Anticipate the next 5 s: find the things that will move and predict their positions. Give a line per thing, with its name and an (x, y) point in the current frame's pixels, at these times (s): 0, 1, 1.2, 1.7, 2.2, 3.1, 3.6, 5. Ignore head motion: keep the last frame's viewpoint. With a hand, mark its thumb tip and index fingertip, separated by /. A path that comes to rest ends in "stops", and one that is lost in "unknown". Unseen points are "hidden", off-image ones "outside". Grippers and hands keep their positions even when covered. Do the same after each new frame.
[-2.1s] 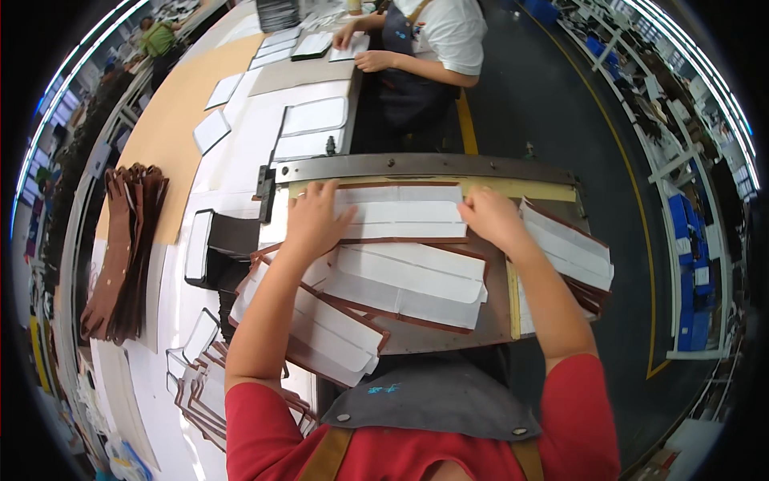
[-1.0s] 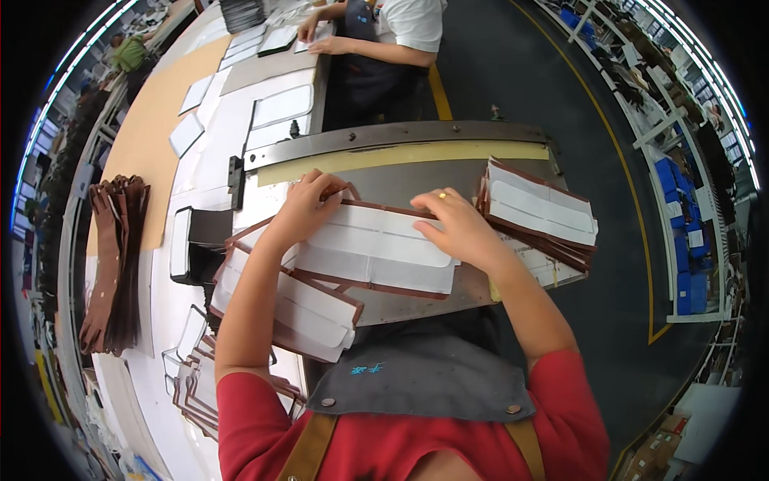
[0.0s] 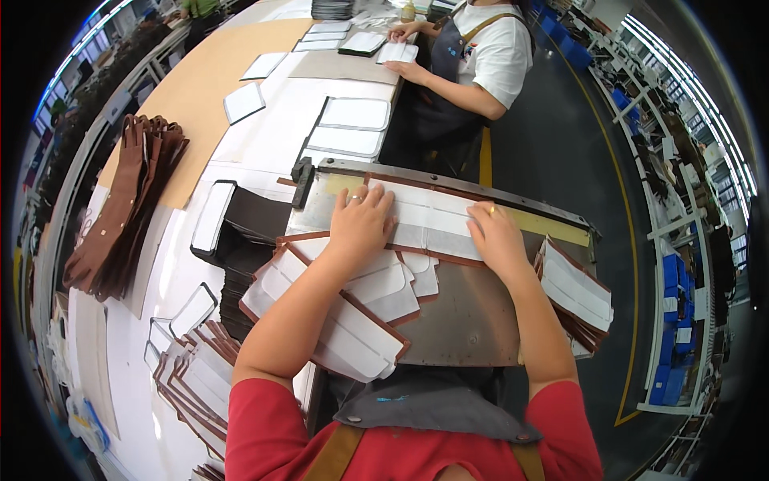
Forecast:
white panel with brown leather edging: (427, 221) (422, 225) (421, 226) (418, 230) (421, 230) (428, 262) (432, 260) (417, 286)
left hand: (390, 218)/(387, 195) (385, 216)/(386, 195) (380, 214)/(378, 196) (377, 217)/(374, 194) (382, 214)/(389, 195) (380, 214)/(374, 212) (387, 212)/(382, 211) (370, 184)/(382, 180)
right hand: (469, 224)/(470, 210) (467, 233)/(467, 213) (464, 236)/(465, 216) (420, 207)/(416, 203) (427, 215)/(434, 201) (399, 186)/(394, 182) (431, 175)/(440, 173) (416, 245)/(422, 239)

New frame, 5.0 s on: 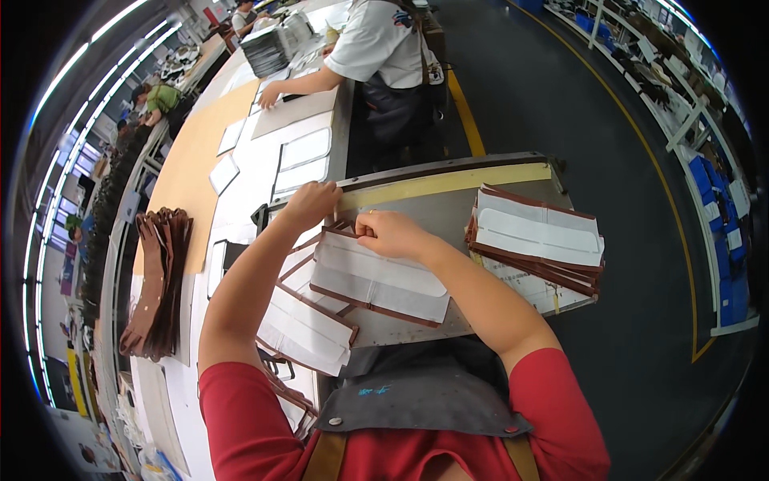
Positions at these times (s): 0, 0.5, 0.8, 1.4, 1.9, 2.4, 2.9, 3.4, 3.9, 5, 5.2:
white panel with brown leather edging: (380, 278) (365, 213) (368, 173) (373, 212) (383, 215) (379, 221) (377, 219) (375, 222) (384, 218) (525, 270) (493, 300)
stack of brown-edged white panels: (535, 242) (535, 242) (535, 242) (535, 242) (535, 242) (535, 242) (535, 242) (535, 242) (535, 242) (519, 278) (487, 309)
left hand: (320, 205)/(329, 197) (302, 196)/(295, 188) (283, 242)/(284, 237) (352, 227)/(346, 207) unknown
right hand: (361, 241)/(366, 235) (393, 173)/(396, 171) (403, 177)/(403, 177) (393, 206)/(389, 190) (402, 213)/(396, 193) (400, 217)/(395, 197) (359, 209)/(351, 195) (394, 200)/(387, 194) (440, 205)/(452, 204) (522, 248)/(530, 238) (495, 284)/(498, 271)

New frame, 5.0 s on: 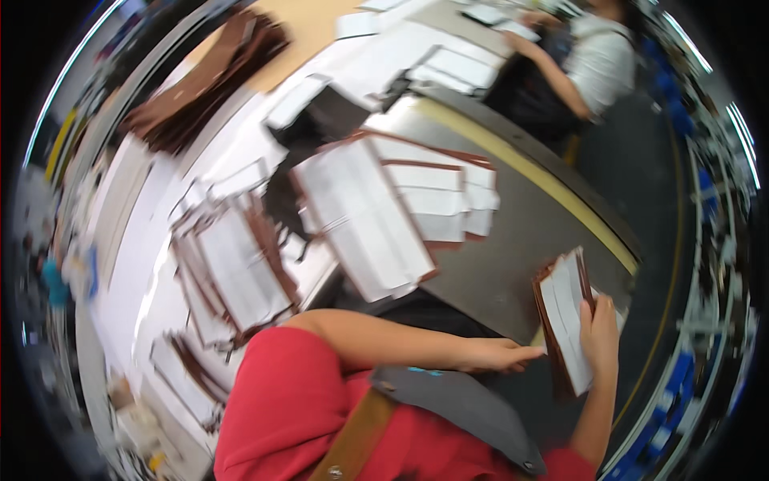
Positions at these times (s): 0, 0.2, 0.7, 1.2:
white panel with brown leather edging: (567, 320) (539, 326) (140, 300) (182, 374)
stack of brown-edged white panels: (564, 323) (536, 329) (144, 298) (190, 372)
left hand: (540, 348)/(528, 357) (538, 336)/(537, 332) (120, 311)/(126, 299) (151, 367)/(129, 358)
right hand: (585, 305)/(592, 302) (557, 317)/(560, 307) (472, 253)/(461, 234) (473, 240)/(465, 230)

